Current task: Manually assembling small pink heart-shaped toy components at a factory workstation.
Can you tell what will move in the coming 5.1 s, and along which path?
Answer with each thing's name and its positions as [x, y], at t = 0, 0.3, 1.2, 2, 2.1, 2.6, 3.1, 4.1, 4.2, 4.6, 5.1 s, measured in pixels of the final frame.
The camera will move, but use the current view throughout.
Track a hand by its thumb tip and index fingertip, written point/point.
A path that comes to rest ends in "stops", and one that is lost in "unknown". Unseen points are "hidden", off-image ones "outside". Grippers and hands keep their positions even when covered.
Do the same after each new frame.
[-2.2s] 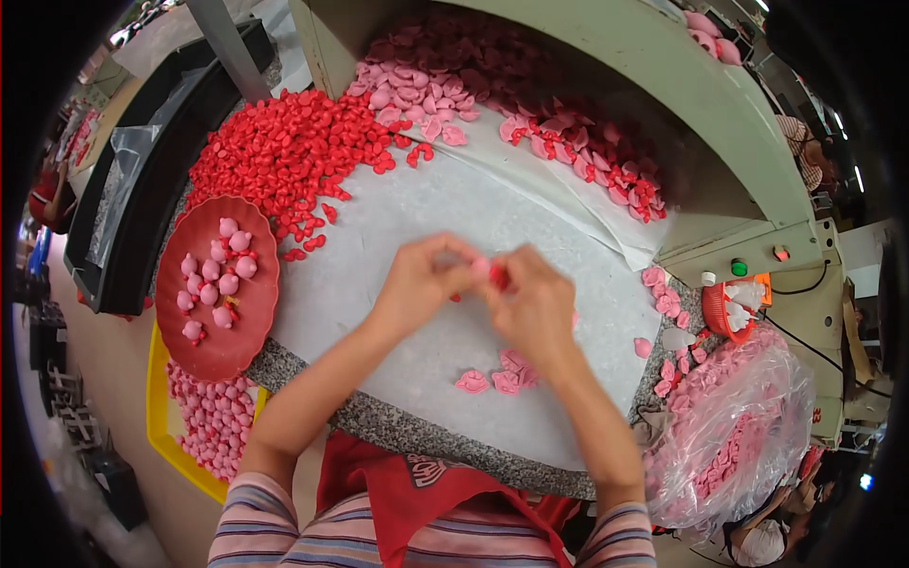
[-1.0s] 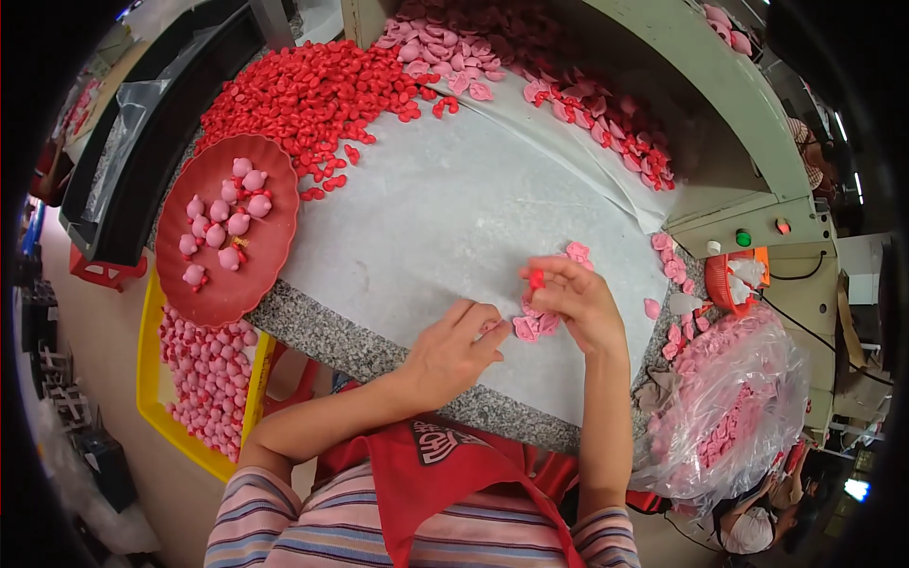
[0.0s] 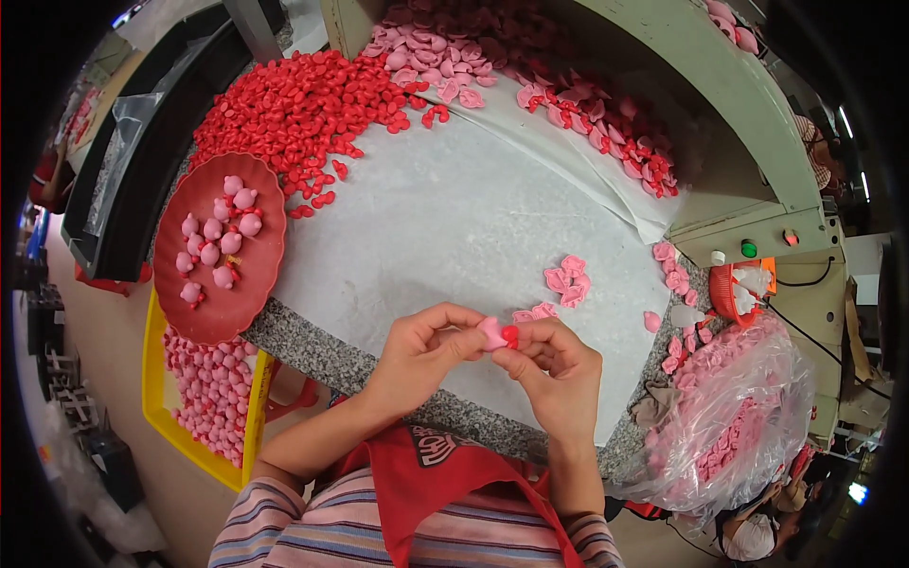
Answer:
pink plastic toy shell: hidden hidden hidden [440, 289] [415, 277] [449, 289] [449, 309] [460, 310] [467, 308] [473, 316] [481, 314]
small red plastic toy piece: hidden hidden hidden [457, 129] [464, 177] [484, 290] [464, 306] [477, 317] [484, 315] [489, 321] [501, 319]
left hand: [479, 337]/[486, 323] [483, 346]/[489, 321] [542, 218]/[546, 189] [447, 296]/[453, 273] [423, 282]/[427, 256] [453, 313]/[451, 254] [440, 292]/[451, 290] [453, 320]/[464, 294] [456, 321]/[467, 294] [461, 324]/[472, 305] [477, 324]/[482, 302]
right hand: [495, 355]/[508, 333] [499, 350]/[506, 332] [600, 113]/[613, 105] [455, 136]/[451, 132] [477, 170]/[464, 171] [498, 294]/[485, 270] [462, 328]/[462, 301] [468, 352]/[480, 315] [467, 349]/[483, 314] [464, 334]/[487, 317] [478, 327]/[500, 310]

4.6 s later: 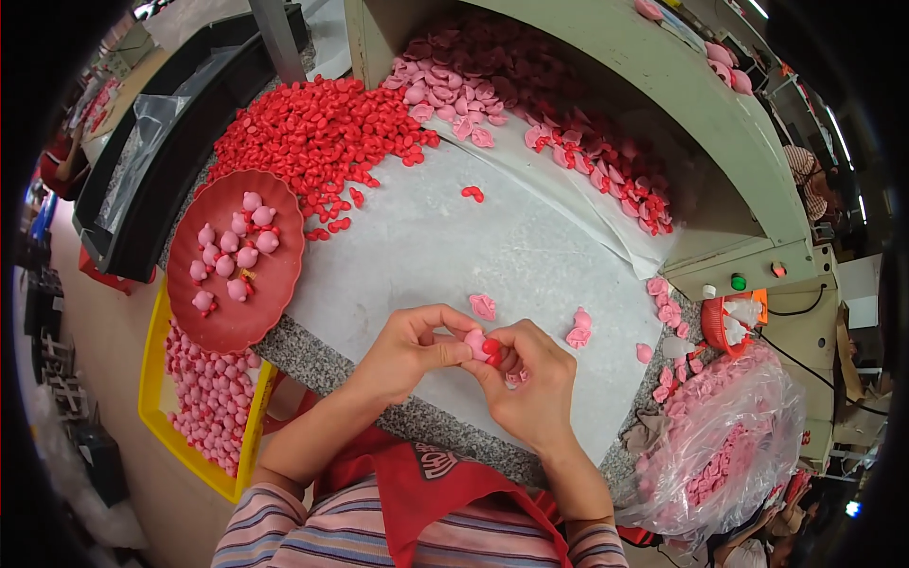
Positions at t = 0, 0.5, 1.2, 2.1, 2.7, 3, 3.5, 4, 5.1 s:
pink plastic toy shell: [477, 344] [484, 343] [491, 313] hidden hidden hidden hidden hidden hidden
small red plastic toy piece: [491, 349] [503, 348] [506, 316] hidden hidden hidden hidden hidden hidden
pink plastic toy shell: [483, 305] [483, 305] hidden [490, 315] [427, 296] [458, 318] [458, 324] [467, 320] hidden
small red plastic toy piece: [473, 193] [473, 193] [473, 193] [473, 193] [472, 254] [482, 310] [477, 316] [479, 329] hidden
left hand: [465, 351]/[476, 333] [480, 351]/[485, 331] [485, 318]/[488, 305] [484, 316]/[489, 299] [425, 309]/[428, 281] [449, 326]/[457, 310] [450, 332]/[459, 310] [462, 328]/[469, 305] [495, 279]/[498, 254]
right hand: [468, 360]/[490, 345] [481, 354]/[502, 339] [487, 331]/[511, 308] [567, 171]/[571, 159] [476, 259]/[469, 242] [480, 323]/[485, 290] [485, 326]/[476, 301] [470, 345]/[484, 312] [637, 152]/[643, 144]

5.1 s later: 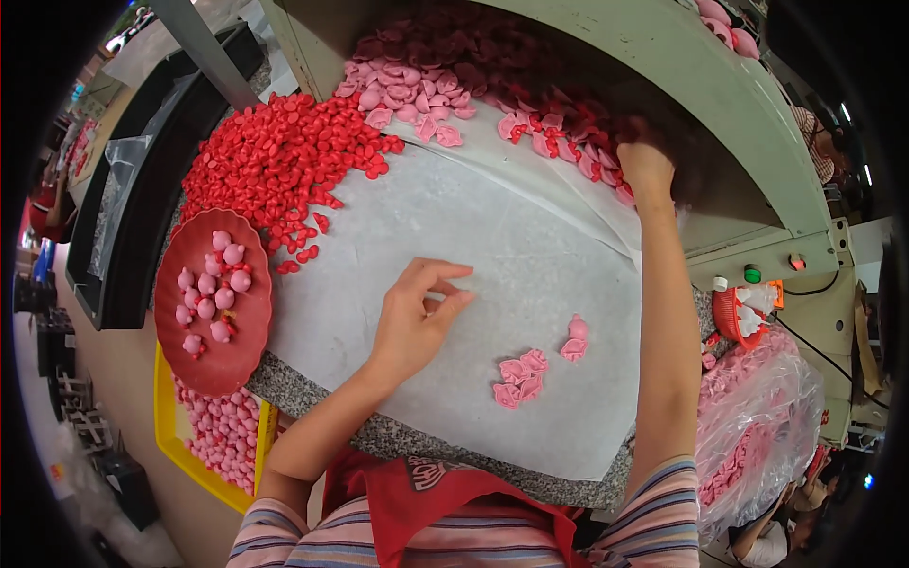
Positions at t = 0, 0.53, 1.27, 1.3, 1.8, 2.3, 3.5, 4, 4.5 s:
pink plastic toy shell: hidden [503, 377] [416, 334] [418, 333] [433, 361] [436, 365] [461, 345] hidden hidden
small red plastic toy piece: hidden hidden [462, 259] [464, 260] [450, 345] [448, 354] [477, 348] hidden hidden
left hand: [469, 296]/[471, 268] [495, 374]/[503, 364] [417, 354]/[409, 304] [416, 355]/[410, 306] [416, 351]/[438, 344] [421, 354]/[430, 351] [462, 352]/[460, 338] [470, 282]/[461, 245] [485, 365]/[488, 356]
right hand: [625, 127]/[630, 118] [395, 180]/[399, 165] [468, 260]/[469, 245] [465, 266]/[465, 252] [457, 348]/[451, 338] [457, 359]/[452, 347] [464, 351]/[481, 338] [629, 146]/[634, 133] [465, 232]/[467, 218]

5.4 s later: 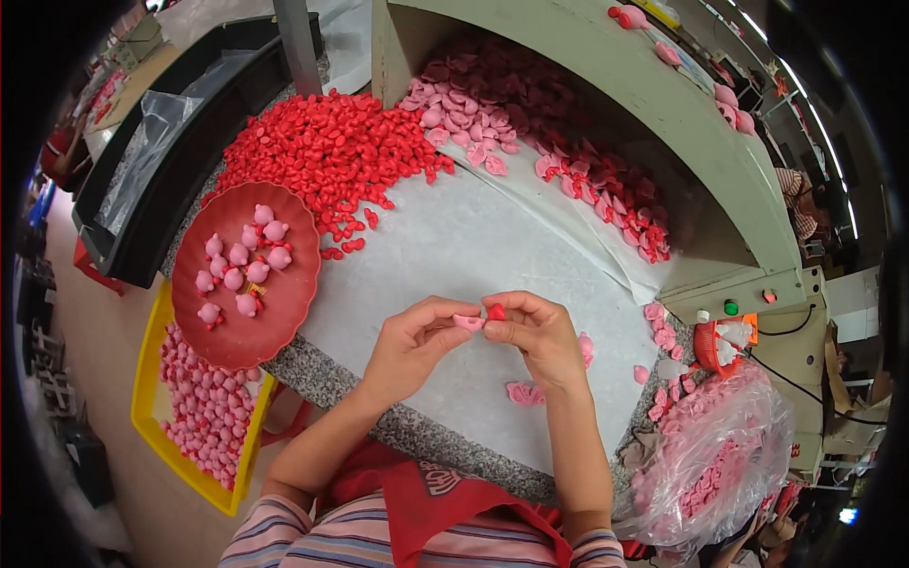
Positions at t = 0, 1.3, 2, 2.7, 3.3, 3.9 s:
pink plastic toy shell: [467, 322] [472, 331] [505, 333] hidden hidden hidden
small red plastic toy piece: [496, 312] [489, 339] [520, 338] hidden hidden hidden
small red plastic toy piece: hidden hidden hidden hidden [435, 282] [536, 281]
left hand: [464, 330]/[471, 309] [470, 346]/[477, 320] [504, 326]/[508, 314] [431, 158]/[421, 144] [433, 291]/[441, 275] [479, 156]/[475, 145]
right hand: [486, 329]/[485, 304] [481, 354]/[487, 332] [502, 341]/[522, 333] [602, 213]/[613, 203] [449, 182]/[453, 169] [543, 276]/[531, 259]

